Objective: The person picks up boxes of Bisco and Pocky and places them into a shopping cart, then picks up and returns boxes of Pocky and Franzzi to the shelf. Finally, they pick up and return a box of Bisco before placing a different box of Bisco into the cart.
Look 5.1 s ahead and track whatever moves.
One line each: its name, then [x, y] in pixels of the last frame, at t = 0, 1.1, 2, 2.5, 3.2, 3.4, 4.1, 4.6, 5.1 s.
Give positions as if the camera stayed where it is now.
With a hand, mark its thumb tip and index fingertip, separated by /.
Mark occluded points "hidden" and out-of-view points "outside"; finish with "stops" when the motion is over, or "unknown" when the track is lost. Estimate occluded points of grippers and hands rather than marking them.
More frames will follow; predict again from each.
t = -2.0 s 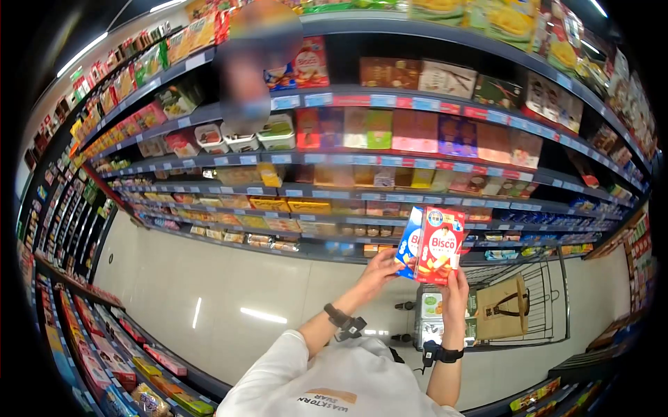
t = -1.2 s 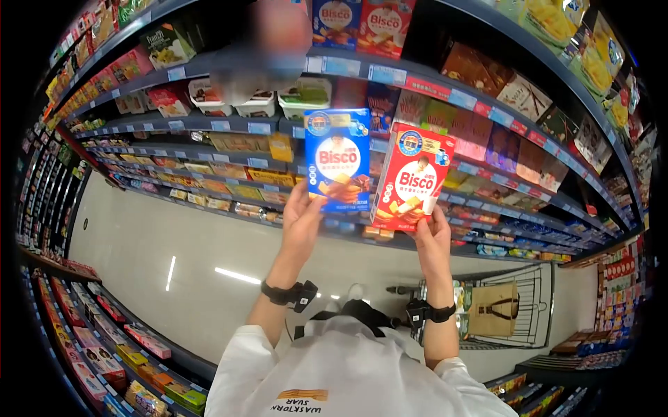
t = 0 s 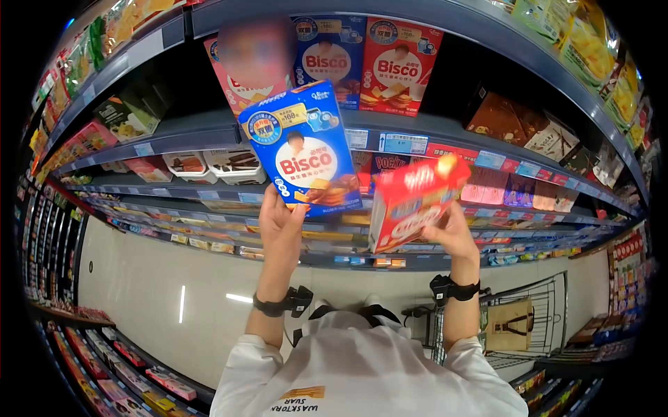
blue Bisco box: [304, 154] [485, 292] [469, 272] [402, 175] [370, 76] [370, 75] [350, 67] [345, 70] [341, 73]
red Bisco box: [417, 203] [463, 345] [454, 346] stops
left hand: [305, 205]/[288, 173] [504, 315]/[502, 296] [486, 305]/[483, 284] [383, 252]/[366, 217] [341, 166]/[317, 121] [344, 159]/[318, 113] [347, 147]/[316, 101] [344, 144]/[311, 103] [346, 155]/[312, 115]
right hand: [423, 233]/[421, 191] [467, 350]/[466, 352] [513, 304]/[514, 289] [437, 240]/[452, 205] [388, 126]/[402, 99] [389, 119]/[402, 95] [380, 108]/[389, 85] [373, 107]/[383, 82] [369, 109]/[378, 88]

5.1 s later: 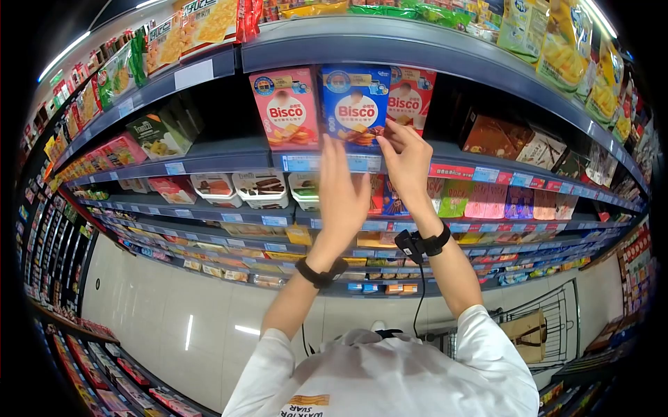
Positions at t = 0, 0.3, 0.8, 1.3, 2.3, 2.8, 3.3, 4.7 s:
red Bisco box: [468, 364] [468, 364] [468, 364] [468, 364] [468, 364] [468, 364] [468, 361] [509, 348]
left hand: [364, 175]/[337, 142] [365, 178]/[341, 143] [366, 177]/[342, 142] [368, 177]/[346, 142] [475, 368]/[477, 363] [501, 394]/[499, 391] [491, 362]/[484, 358] [530, 364]/[525, 357]
right hand: [382, 138]/[388, 120] [376, 138]/[383, 123] [375, 138]/[381, 123] [376, 139]/[380, 122] [480, 365]/[483, 359] [495, 401]/[492, 399] [485, 374]/[484, 372] [528, 371]/[532, 359]

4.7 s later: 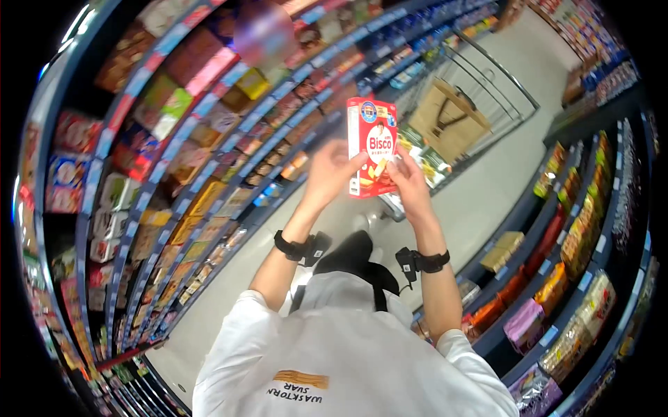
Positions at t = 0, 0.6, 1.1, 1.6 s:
red Bisco box: [375, 147] [155, 207] [127, 218] [111, 139]
left hand: [364, 156]/[358, 150] [144, 254]/[148, 237] [139, 276]/[135, 238] [98, 193]/[97, 173]
right hand: [389, 164]/[394, 142] [148, 246]/[121, 207] [94, 282]/[70, 227] [83, 167]/[81, 137]

